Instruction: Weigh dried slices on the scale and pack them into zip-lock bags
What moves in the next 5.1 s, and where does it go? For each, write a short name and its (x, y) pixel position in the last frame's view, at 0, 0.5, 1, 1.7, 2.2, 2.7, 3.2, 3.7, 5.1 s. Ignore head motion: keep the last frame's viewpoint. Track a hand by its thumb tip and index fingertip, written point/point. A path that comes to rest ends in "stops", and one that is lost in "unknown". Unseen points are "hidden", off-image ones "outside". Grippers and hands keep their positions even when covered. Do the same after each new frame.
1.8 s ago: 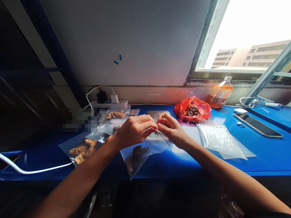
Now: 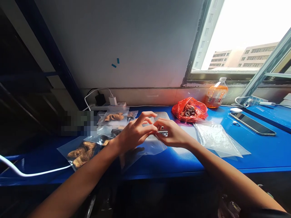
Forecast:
clear zip-lock bag: (139, 148) (150, 137) hidden (218, 108) (202, 108) (181, 109) (155, 109) (159, 108) (164, 163)
left hand: (154, 132)/(155, 133) (158, 156)/(165, 123) (137, 98)/(117, 52) (146, 124)/(138, 99) (145, 128)/(143, 108) (148, 125)/(149, 113) (146, 115)/(138, 106) (139, 110)/(138, 110) (150, 133)/(151, 136)
right hand: (156, 134)/(156, 133) (153, 149)/(148, 124) (162, 112)/(150, 121) (228, 107)/(230, 106) unknown

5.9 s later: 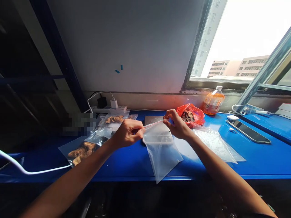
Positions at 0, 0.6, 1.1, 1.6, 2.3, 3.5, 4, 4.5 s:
clear zip-lock bag: (161, 148) (172, 137) (216, 139) (213, 142) stops
clear zip-lock bag: (115, 119) (115, 119) (123, 113) (143, 141) (144, 148) (147, 151) (143, 146) (133, 112)
left hand: (143, 130)/(135, 137) (140, 122)/(139, 124) (115, 113)/(119, 110) (145, 128)/(146, 130) (150, 129)/(151, 129) (151, 134)/(152, 137) (141, 120)/(139, 123) (109, 100)/(110, 103)
right hand: (166, 121)/(166, 118) (181, 114)/(182, 117) (200, 111)/(201, 109) (153, 122)/(155, 129) (152, 126)/(150, 129) (158, 127)/(157, 130) (157, 124)/(159, 129) (152, 123)/(148, 123)

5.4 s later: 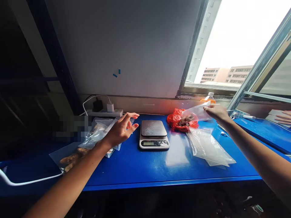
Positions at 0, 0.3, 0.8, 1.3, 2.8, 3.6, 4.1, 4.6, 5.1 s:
clear zip-lock bag: (191, 104) (201, 102) (197, 106) (155, 112) (148, 177) (149, 174) (153, 172) (137, 140) (173, 136)
left hand: (138, 125)/(139, 117) (133, 122)/(136, 119) (130, 121)/(130, 119) (135, 117)/(140, 121) (150, 139)/(148, 141) (150, 137)/(149, 139) (151, 137)/(150, 139) (128, 117)/(127, 118) (138, 125)/(138, 128)

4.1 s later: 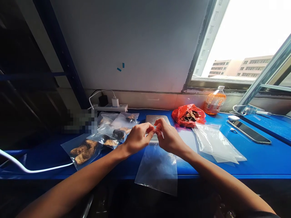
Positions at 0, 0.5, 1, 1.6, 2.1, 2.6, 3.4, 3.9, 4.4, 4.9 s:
clear zip-lock bag: (157, 165) (141, 134) (178, 131) (218, 143) stops
clear zip-lock bag: (127, 119) hidden hidden (127, 118) (134, 118) (145, 129) (143, 131) (144, 139) (143, 139) (145, 142)
left hand: (155, 131)/(154, 133) (132, 110)/(131, 111) (142, 119)/(142, 122) (133, 115)/(125, 114) (132, 112)/(136, 103) (141, 127)/(152, 120) (151, 122)/(146, 128) (150, 125)/(146, 129) (148, 126)/(147, 128) (149, 128)/(145, 132)
right hand: (159, 133)/(155, 127) (171, 122)/(170, 120) (194, 116)/(194, 119) (200, 104)/(201, 108) (163, 112)/(164, 117) (154, 127)/(152, 124) (154, 124)/(152, 122) (151, 129)/(149, 124) (150, 130)/(150, 123) (151, 132)/(151, 126)

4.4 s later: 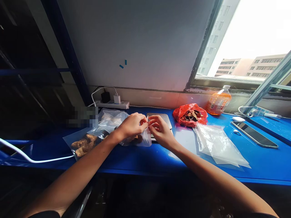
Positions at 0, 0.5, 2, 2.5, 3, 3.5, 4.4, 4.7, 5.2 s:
clear zip-lock bag: (142, 136) (143, 139) (145, 123) (131, 111) (183, 99) (198, 94) (222, 86) (210, 96) (210, 104)
left hand: (147, 124)/(146, 126) (148, 125)/(144, 129) (156, 134)/(155, 111) (142, 108)/(139, 110) (177, 66)/(176, 76) (187, 110)/(185, 106) (187, 103)/(185, 106) (182, 98)/(180, 102) (174, 101)/(175, 104)
right hand: (148, 127)/(149, 120) (150, 129)/(150, 123) (170, 113)/(170, 108) (206, 120)/(205, 119) (181, 115)/(184, 107) unknown

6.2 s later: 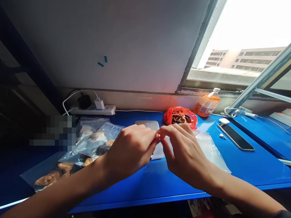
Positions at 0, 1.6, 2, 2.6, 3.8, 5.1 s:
clear zip-lock bag: (158, 150) (134, 127) stops
white earbud case: (224, 121) hidden hidden (195, 120) (195, 123) (215, 119)

